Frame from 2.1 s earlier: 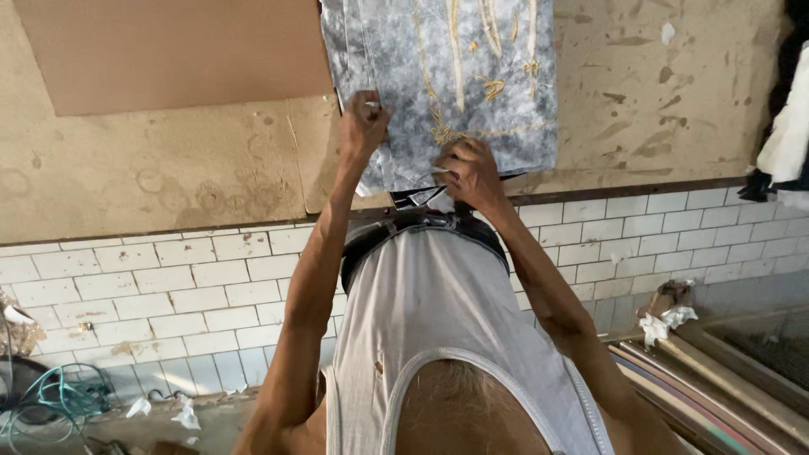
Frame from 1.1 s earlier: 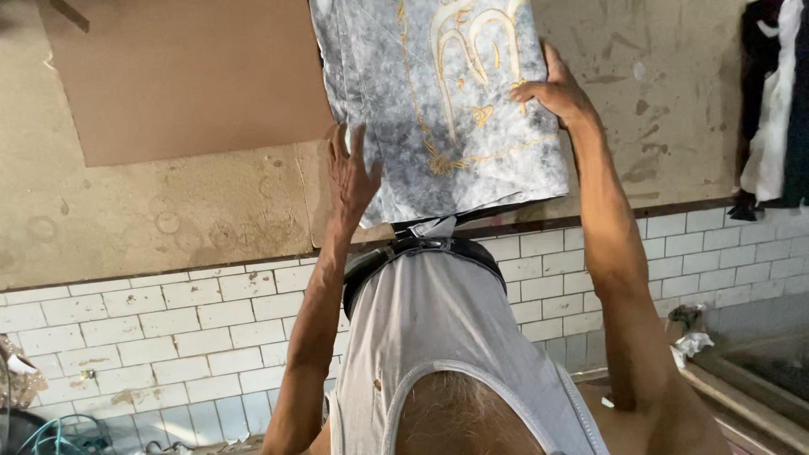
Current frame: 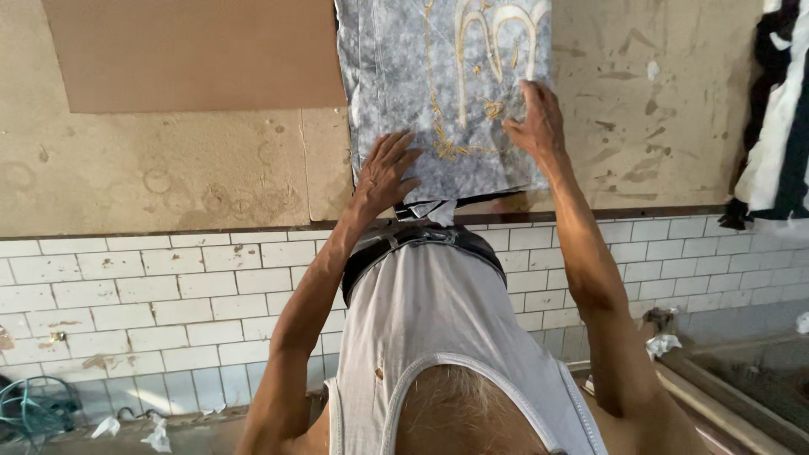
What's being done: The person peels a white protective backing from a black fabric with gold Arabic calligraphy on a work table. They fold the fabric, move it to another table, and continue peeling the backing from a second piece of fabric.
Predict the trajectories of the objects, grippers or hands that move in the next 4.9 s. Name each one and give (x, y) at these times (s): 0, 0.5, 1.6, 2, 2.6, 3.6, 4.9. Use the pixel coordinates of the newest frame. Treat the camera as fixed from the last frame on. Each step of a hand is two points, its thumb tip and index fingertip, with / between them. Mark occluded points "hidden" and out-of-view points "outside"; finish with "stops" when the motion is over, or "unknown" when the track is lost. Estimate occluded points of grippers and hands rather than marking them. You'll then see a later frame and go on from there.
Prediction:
black fabric with gold calligraphy: (449, 91) (449, 105) (392, 114) (394, 120) (413, 121) (435, 78) (435, 78)
torn white backing strips: hidden hidden hidden hidden (344, 125) (370, 1) (603, 7)
left hand: (418, 181)/(420, 150) (403, 191)/(402, 156) (298, 161)/(321, 140) (331, 172)/(329, 163) (339, 187)/(318, 172) (374, 56)/(377, 22) outside
right hand: (507, 117)/(520, 80) (526, 146)/(538, 127) unknown

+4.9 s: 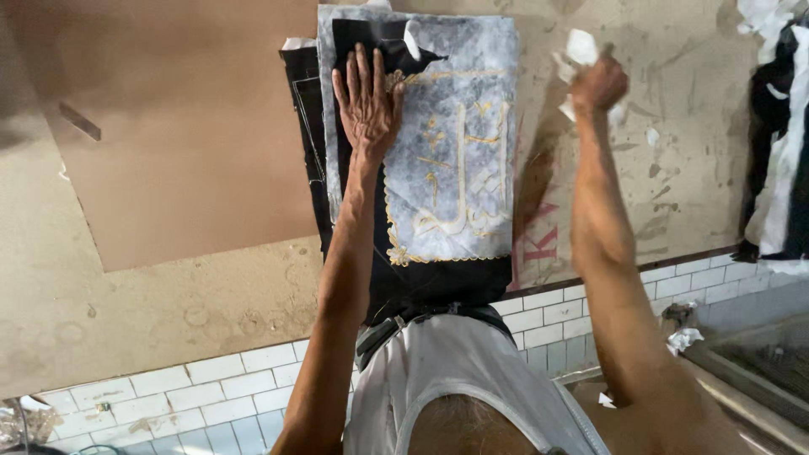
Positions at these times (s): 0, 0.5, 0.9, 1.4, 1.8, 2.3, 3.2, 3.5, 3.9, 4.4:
torn white backing strips: (584, 70) (447, 84) (438, 71) (455, 90) (495, 95) (466, 75) (567, 87) (468, 78) (471, 84) (579, 123)
left hand: (399, 83)/(373, 49) (404, 72)/(389, 32) (406, 74)/(393, 31) (406, 75)/(405, 37) (407, 79)/(398, 39) (413, 78)/(406, 40) (425, 80)/(410, 39) (431, 79)/(427, 42) stops
right hand: (587, 61)/(607, 38) (419, 60)/(430, 9) (427, 30)/(428, 37) (417, 69)/(414, 21) (478, 43)/(481, 55) (419, 54)/(432, 44) (549, 41)/(555, 43) (435, 47)/(430, 26) (438, 46)/(426, 36) (570, 89)/(578, 92)

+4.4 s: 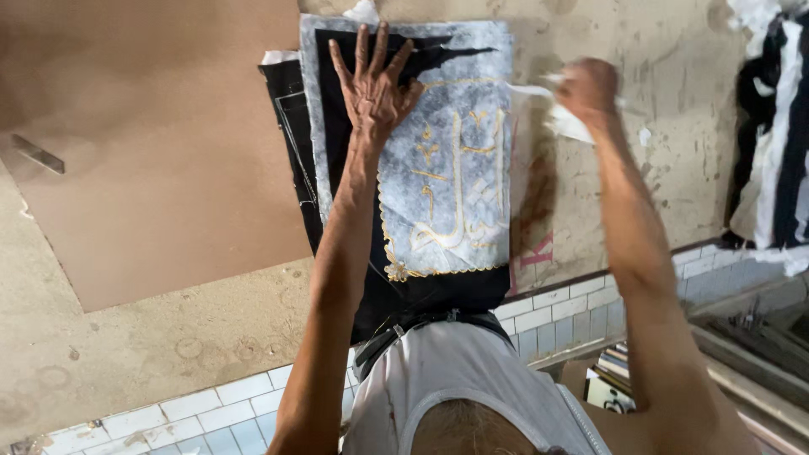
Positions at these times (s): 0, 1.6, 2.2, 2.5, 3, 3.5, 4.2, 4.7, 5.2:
black fabric with gold calligraphy: (426, 171) (426, 171) (426, 171) (426, 171) (419, 248) (577, 180) (563, 146) stops
torn white backing strips: hidden hidden hidden hidden hidden (328, 275) (328, 275) (328, 275) (328, 256)
left hand: (418, 83)/(409, 42) (446, 84)/(425, 28) (374, 271)/(352, 235) (372, 274)/(333, 247) (372, 296)/(365, 295) (334, 279)/(306, 263) (311, 258)/(298, 252) (321, 247)/(312, 240) (328, 243)/(327, 241)
right hand: (559, 81)/(567, 84) (629, 134)/(630, 136) (437, 256)/(440, 235) (410, 269)/(407, 245) (384, 316)/(384, 273) (667, 225)/(661, 207) (376, 249)/(371, 225) (343, 260)/(334, 236) (344, 239)/(341, 231)

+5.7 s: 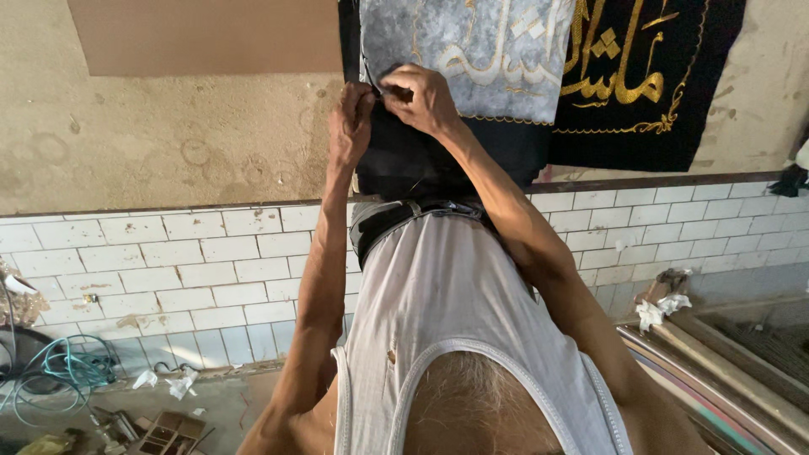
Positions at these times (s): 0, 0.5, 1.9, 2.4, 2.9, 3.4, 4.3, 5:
torn white backing strips: (384, 53) (394, 57) outside outside outside outside outside outside
left hand: (369, 95)/(368, 91) (386, 95)/(375, 69) (436, 2)/outside outside outside outside outside outside
right hand: (390, 88)/(390, 82) (405, 76)/(410, 66) outside outside outside outside outside outside

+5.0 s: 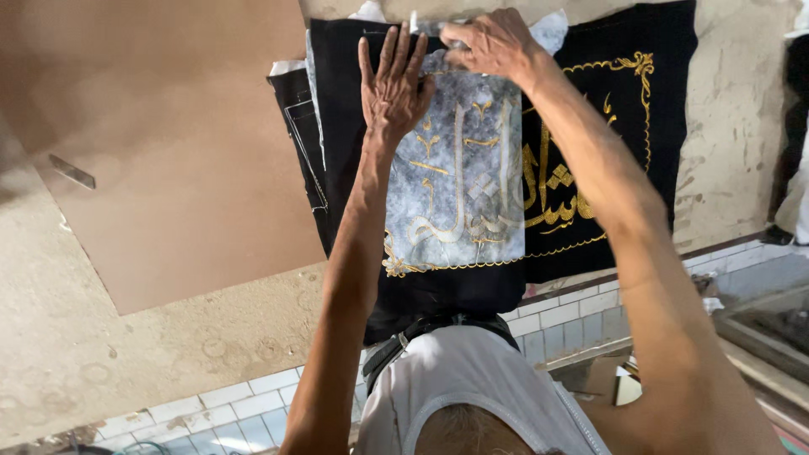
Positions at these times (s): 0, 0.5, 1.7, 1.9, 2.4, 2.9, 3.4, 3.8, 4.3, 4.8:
torn white backing strips: (544, 33) (560, 50) (711, 250) (750, 329) hidden hidden hidden hidden hidden hidden
small white backing scrap: hidden hidden (488, 26) (488, 26) (488, 26) (488, 26) (572, 67) (580, 43) (580, 43) (598, 47)
left hand: (428, 74)/(421, 40) (433, 79)/(420, 33) (434, 84)/(415, 35) (428, 86)/(406, 30) (424, 127)/(370, 36) (424, 128)/(370, 38) (457, 103)/(422, 16) (459, 101)/(433, 28) stops
right hand: (446, 48)/(449, 35) (572, 44)/(590, 40) (705, 255)/(718, 258) (669, 231)/(687, 219) (392, 78)/(411, 51) (530, 65)/(546, 76) (470, 38)/outside (463, 31)/(459, 28) (443, 34)/(451, 33) (546, 54)/(549, 37)

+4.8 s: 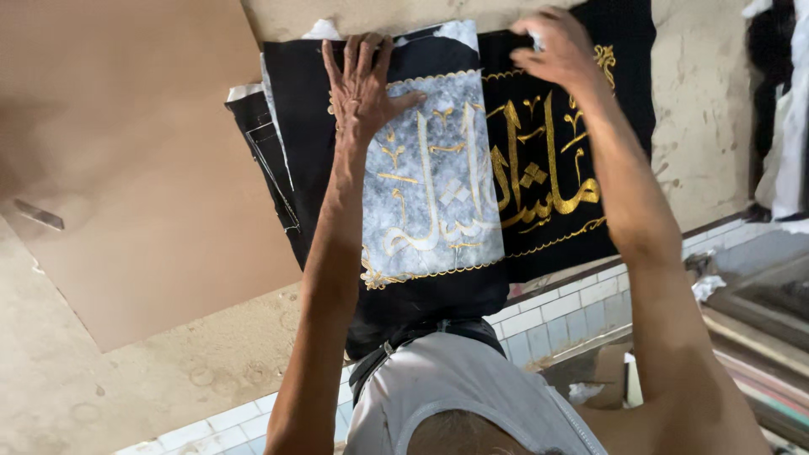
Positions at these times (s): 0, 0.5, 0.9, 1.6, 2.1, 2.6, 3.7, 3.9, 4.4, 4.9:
black fabric with gold calligraphy: (402, 177) (402, 177) (402, 177) (402, 177) (402, 177) (402, 177) (402, 177) (402, 177) (408, 251) (437, 217)
small white backing scrap: (538, 40) (562, 22) (562, 22) (562, 22) (562, 22) hidden hidden hidden hidden hidden
left hand: (427, 99)/(388, 35) (426, 100)/(387, 34) (429, 99)/(387, 31) (427, 100)/(385, 34) (425, 100)/(386, 35) (395, 131)/(364, 81) (347, 284)/(327, 278) (346, 283)/(335, 281) (334, 282)/(336, 275) (357, 258)/(346, 245)
right hand: (508, 50)/(508, 32) (447, 21)/(449, 30) (447, 29)/(467, 40) (490, 29)/(501, 34) (484, 27)/(481, 26) (684, 109)/(714, 88) (370, 283)/(364, 275) (364, 290)/(357, 276) (363, 274)/(364, 266) (437, 237)/(446, 239)

